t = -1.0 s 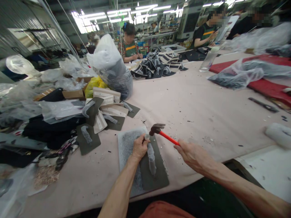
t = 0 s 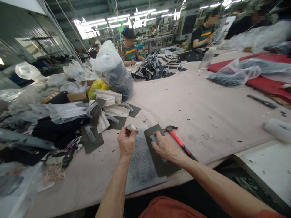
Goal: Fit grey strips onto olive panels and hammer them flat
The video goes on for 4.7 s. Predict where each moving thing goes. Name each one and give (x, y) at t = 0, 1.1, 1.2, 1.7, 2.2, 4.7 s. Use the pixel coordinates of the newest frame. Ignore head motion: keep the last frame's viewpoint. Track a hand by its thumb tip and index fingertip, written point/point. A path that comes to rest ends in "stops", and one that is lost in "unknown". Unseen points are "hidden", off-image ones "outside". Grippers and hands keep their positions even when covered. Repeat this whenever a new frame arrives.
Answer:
red-handled claw hammer: (179, 143) (179, 143) (180, 139) (177, 130) (206, 97) (159, 132)
small white-tipped punch tool: (132, 128) (145, 134) (145, 134) (147, 136) (148, 136) hidden
olive panel with grey strip: (161, 151) (157, 160) (157, 160) (157, 160) (157, 160) hidden
olive panel with grey strip: (92, 137) (92, 137) (92, 137) (92, 137) (92, 137) (127, 133)
left hand: (137, 129)/(132, 127) (147, 134)/(147, 134) (148, 135)/(148, 134) (150, 138)/(150, 135) (149, 138)/(150, 136) (133, 141)/(133, 141)
right hand: (154, 141)/(156, 136) (170, 142)/(170, 139) (178, 143)/(179, 140) (175, 134)/(176, 139) (181, 123)/(180, 128) (127, 129)/(123, 118)

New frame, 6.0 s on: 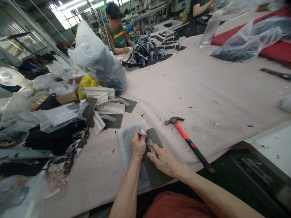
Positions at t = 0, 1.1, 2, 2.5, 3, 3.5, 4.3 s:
red-handled claw hammer: (187, 139) (165, 139) (185, 144) stops
small white-tipped punch tool: (142, 133) (146, 136) (145, 134) (113, 129) (128, 132) (138, 131) (144, 132)
left hand: (145, 134)/(145, 132) (147, 137)/(149, 135) (147, 137)/(148, 134) (121, 128)/(117, 128) (133, 133)/(128, 130) (142, 131)/(141, 130) (146, 134)/(146, 132)
right hand: (150, 153)/(150, 146) (171, 139)/(175, 143) (170, 148)/(160, 140) (159, 147)/(156, 144) (157, 145)/(158, 140) (149, 149)/(150, 142) (149, 156)/(151, 144)

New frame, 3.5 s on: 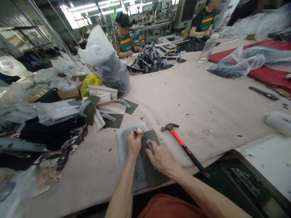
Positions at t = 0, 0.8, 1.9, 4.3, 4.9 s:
red-handled claw hammer: (182, 145) (182, 145) (167, 128) (184, 144) (184, 144)
small white-tipped punch tool: (139, 131) (144, 133) (147, 136) (129, 142) (127, 140)
olive panel with grey strip: (113, 121) (113, 121) (113, 121) (107, 124) (148, 155)
left hand: (142, 132)/(141, 131) (146, 134)/(146, 133) (148, 138)/(150, 136) (132, 141)/(133, 143) (130, 139)/(129, 138)
right hand: (148, 149)/(149, 143) (148, 156)/(150, 145) (170, 132)/(175, 136) (102, 120)/(102, 119) (152, 154)/(150, 142)

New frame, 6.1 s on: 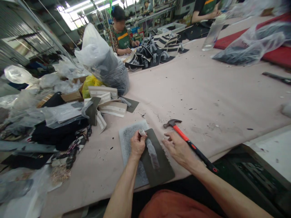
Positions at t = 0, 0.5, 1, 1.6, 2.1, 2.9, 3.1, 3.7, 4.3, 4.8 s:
red-handled claw hammer: (187, 141) (177, 132) (173, 129) (168, 125) (180, 141) (180, 141) (180, 141) (180, 141) (165, 125) (166, 135)
small white-tipped punch tool: (142, 133) (144, 136) (144, 134) (143, 135) (122, 130) (140, 132) (142, 131) (145, 131) (146, 132) (148, 135)
left hand: (145, 135)/(145, 133) (146, 138)/(147, 135) (145, 138)/(147, 136) (146, 138)/(146, 135) (127, 128)/(125, 129) (143, 132)/(143, 130) (144, 132)/(145, 131) (147, 134)/(147, 132) stops
right hand: (164, 142)/(164, 137) (175, 135)/(177, 140) unknown

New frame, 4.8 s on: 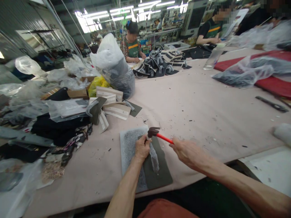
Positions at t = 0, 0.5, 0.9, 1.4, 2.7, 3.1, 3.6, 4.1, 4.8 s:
red-handled claw hammer: (168, 140) (178, 140) stops
small white-tipped punch tool: (149, 139) (147, 137) (130, 138) hidden (113, 115) (106, 111) (121, 125) (131, 128) (143, 132)
olive panel with grey strip: (157, 163) (157, 163) (153, 156) hidden hidden hidden hidden hidden hidden
olive panel with grey strip: (97, 109) (97, 109) (97, 109) (97, 109) (114, 115) (108, 110) (135, 131) (150, 148) (157, 160)
olive panel with grey strip: (134, 109) (134, 109) (134, 109) (134, 109) hidden (154, 117) (160, 116) stops
bunch of cream-backed panels: (112, 106) (112, 106) (112, 106) (112, 106) hidden (130, 108) (136, 109) stops
left hand: (148, 140)/(150, 137) (149, 140)/(149, 138) (134, 139)/(132, 137) unknown
right hand: (169, 143)/(173, 147) (165, 150)/(160, 140) (160, 145)/(152, 142) (100, 145)/(95, 136) unknown

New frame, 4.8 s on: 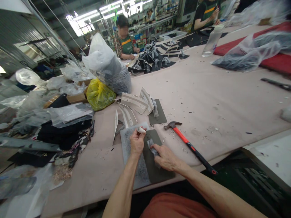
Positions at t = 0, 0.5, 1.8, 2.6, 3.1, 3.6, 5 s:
red-handled claw hammer: (187, 142) (187, 142) (172, 120) (184, 141) (184, 141) (184, 141) (182, 136)
small white-tipped punch tool: (141, 130) (144, 132) (148, 134) (145, 133) (123, 128) (140, 129) (148, 134)
left hand: (144, 132)/(143, 129) (147, 133)/(147, 131) (149, 137)/(151, 135) (149, 134)/(147, 132) (129, 129)/(125, 127) (144, 130)/(142, 128) (149, 137)/(151, 135)
right hand: (157, 157)/(151, 150) (169, 144)/(168, 135) (175, 127)/(177, 132) (157, 157)/(151, 155) (153, 141)/(154, 136) (150, 144)/(150, 142) (181, 140)/(182, 136)

